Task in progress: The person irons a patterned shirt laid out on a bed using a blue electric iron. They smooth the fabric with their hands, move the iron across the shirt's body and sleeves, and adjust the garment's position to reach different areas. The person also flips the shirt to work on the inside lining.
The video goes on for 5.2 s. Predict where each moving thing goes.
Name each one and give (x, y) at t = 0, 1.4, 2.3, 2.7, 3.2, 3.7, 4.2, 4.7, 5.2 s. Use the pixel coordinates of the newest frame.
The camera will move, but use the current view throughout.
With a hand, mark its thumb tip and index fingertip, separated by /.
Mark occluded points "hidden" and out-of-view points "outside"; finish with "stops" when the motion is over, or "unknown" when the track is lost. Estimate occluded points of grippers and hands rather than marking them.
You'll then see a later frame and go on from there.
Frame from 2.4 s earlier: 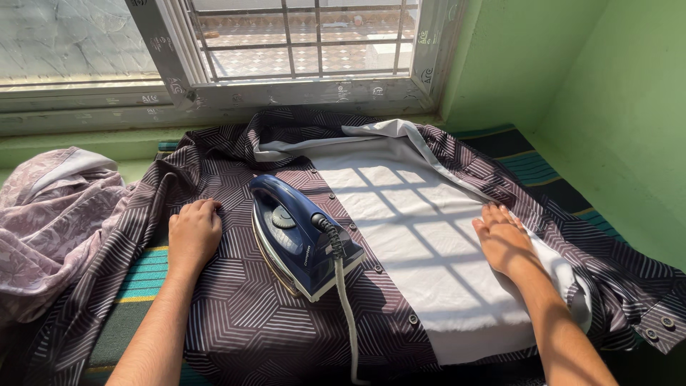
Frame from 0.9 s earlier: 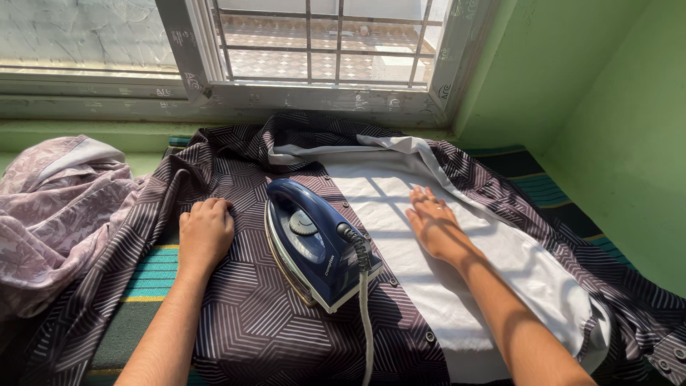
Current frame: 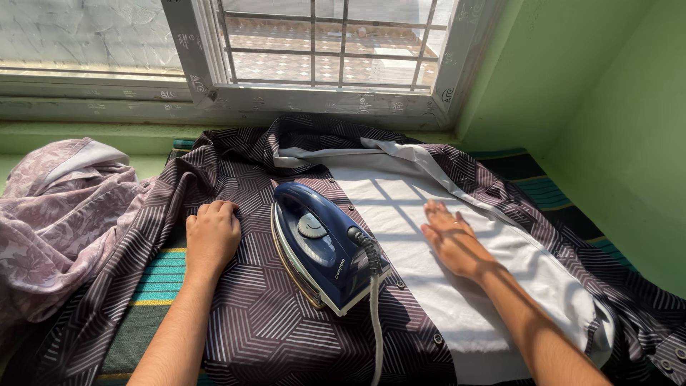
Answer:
blue electric iron: (324, 246) (318, 248) (457, 240) (462, 251) (459, 248) (413, 203) (390, 187) (410, 216) (456, 276)
left hand: (233, 216)/(233, 208) (305, 184)/(296, 214) (451, 178)/(445, 194) (459, 191)/(458, 218) (328, 217)/(322, 209) (338, 224)/(331, 210) (341, 229)/(328, 213) stops
right hand: (426, 227)/(428, 203) (464, 257)/(471, 234) (536, 221)/(525, 218) (538, 210)/(529, 194) (435, 206)/(436, 182) (389, 170)/(390, 150) (365, 157)/(367, 138) (385, 183)/(385, 160) (427, 239)/(425, 209)

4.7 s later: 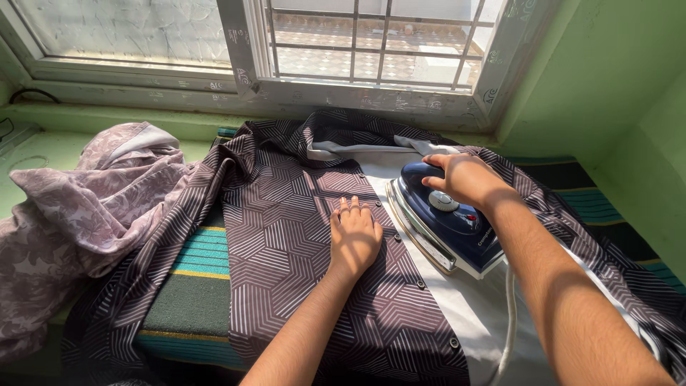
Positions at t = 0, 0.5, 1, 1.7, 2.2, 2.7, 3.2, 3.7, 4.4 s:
blue electric iron: (446, 218) (493, 283) (490, 280) (440, 222) (425, 195) (420, 191) (458, 232) (497, 277) (442, 215)
right hand: (422, 182)/(424, 159) (464, 240)/(463, 210) (464, 237)/(465, 208) (416, 188)/(419, 165) (402, 164)/(405, 143) (400, 161)/(404, 142) (433, 197)/(439, 172) (466, 234)/(470, 204) (418, 185)/(439, 170)

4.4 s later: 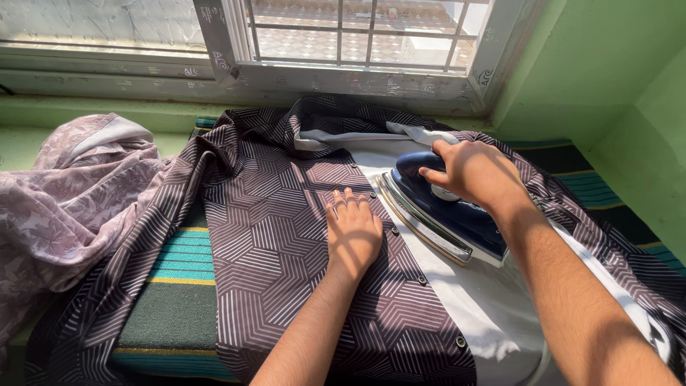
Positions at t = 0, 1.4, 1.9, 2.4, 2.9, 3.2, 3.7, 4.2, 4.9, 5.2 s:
blue electric iron: (446, 206) (455, 223) (486, 257) (480, 253) (452, 224) (429, 192) (429, 198) (501, 284) (453, 230) (428, 194)
left hand: (374, 216)/(358, 195) (371, 213)/(356, 191) (364, 208)/(352, 196) (422, 344)/(402, 284) (428, 371)/(431, 312) (430, 365)/(432, 308) (431, 369)/(431, 312) (434, 368)/(434, 310) stops
right hand: (420, 174)/(441, 157) (427, 192)/(449, 173) (457, 222)/(481, 198) (453, 216)/(475, 192) (426, 191)/(447, 169) (403, 163)/(419, 137) (403, 169)/(421, 143) (470, 239)/(496, 223) (428, 192)/(447, 171) (403, 163)/(422, 148)

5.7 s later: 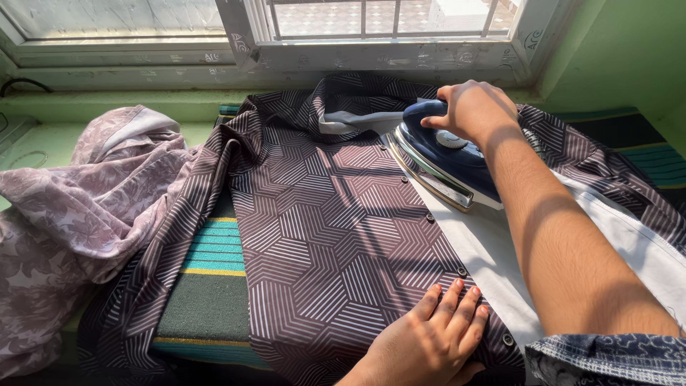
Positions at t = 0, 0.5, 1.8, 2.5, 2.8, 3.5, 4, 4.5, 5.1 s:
blue electric iron: (448, 154) (460, 167) (510, 208) (470, 141) (476, 147) (524, 235) (518, 234) (504, 206) (502, 188)
left hand: (481, 369)/(478, 305) (482, 369)/(480, 309) (478, 374)/(489, 308) (473, 366)/(481, 301) (474, 369)/(484, 304) (477, 372)/(489, 307) (475, 369)/(485, 305) (488, 373)/(478, 302) (385, 215)/(364, 187)
right hand: (420, 125)/(441, 106) (431, 137)/(452, 114) (481, 170)/(511, 155) (445, 117)/(470, 97) (448, 121)/(470, 102) (493, 193)/(521, 176) (491, 192)/(518, 174) (478, 166)/(507, 154) (477, 148)/(492, 149)

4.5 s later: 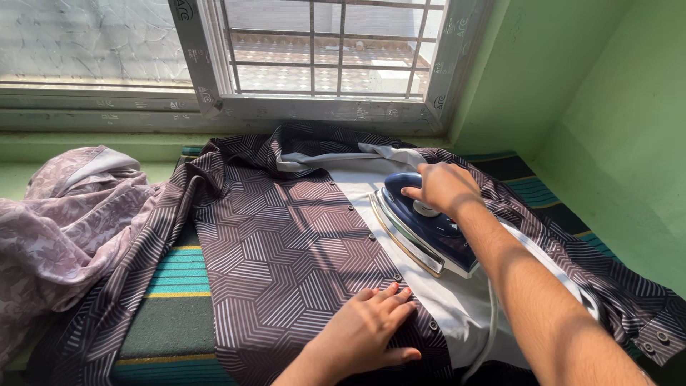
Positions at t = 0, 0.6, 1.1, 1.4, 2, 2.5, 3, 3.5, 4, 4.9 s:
blue electric iron: (424, 224) (425, 214) (410, 194) (416, 205) (454, 251) (466, 220) (475, 228) (480, 252) (484, 252) outside
left hand: (417, 359)/(408, 302) (333, 238)/(315, 215) (330, 235)/(314, 216) (323, 233)/(311, 217) (320, 231)/(309, 219) (320, 231)/(310, 219) (320, 230)/(310, 218) (321, 229)/(312, 216) (318, 226)/(310, 216) (512, 257)/(510, 222)
right hand: (402, 193)/(424, 184) (403, 180)/(416, 181) (390, 165)/(395, 146) (395, 174)/(399, 155) (429, 219)/(434, 192) (447, 185)/(458, 169) (455, 193)/(463, 175) (479, 221)/(490, 200) (496, 219)/(498, 191) outside

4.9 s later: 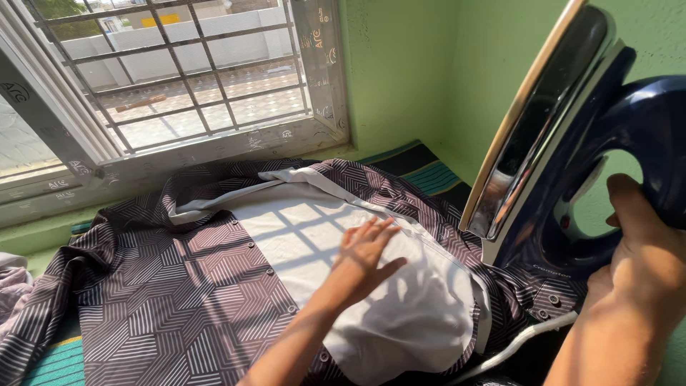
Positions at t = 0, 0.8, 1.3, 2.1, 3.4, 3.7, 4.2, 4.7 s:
blue electric iron: (568, 155) (580, 170) (455, 189) (470, 212) (381, 223) stops
dark geometric-patterned shirt: (273, 279) (253, 283) (257, 293) (251, 297) (246, 288) (242, 296) (234, 314) (231, 306)
left hand: (403, 264)/(396, 229) (323, 245)/(326, 234) (322, 281)/(330, 272) (333, 295)/(334, 281) (176, 236)/(179, 234) (66, 247)/(73, 250) (133, 241)/(128, 228) (201, 217)/(194, 206)
right hand: (614, 182)/(640, 160) (612, 193)/(647, 183) (480, 200)/(502, 200) (490, 222)/(527, 209) (272, 375)/(283, 358) outside (261, 359)/(263, 342) (291, 313)/(301, 291)

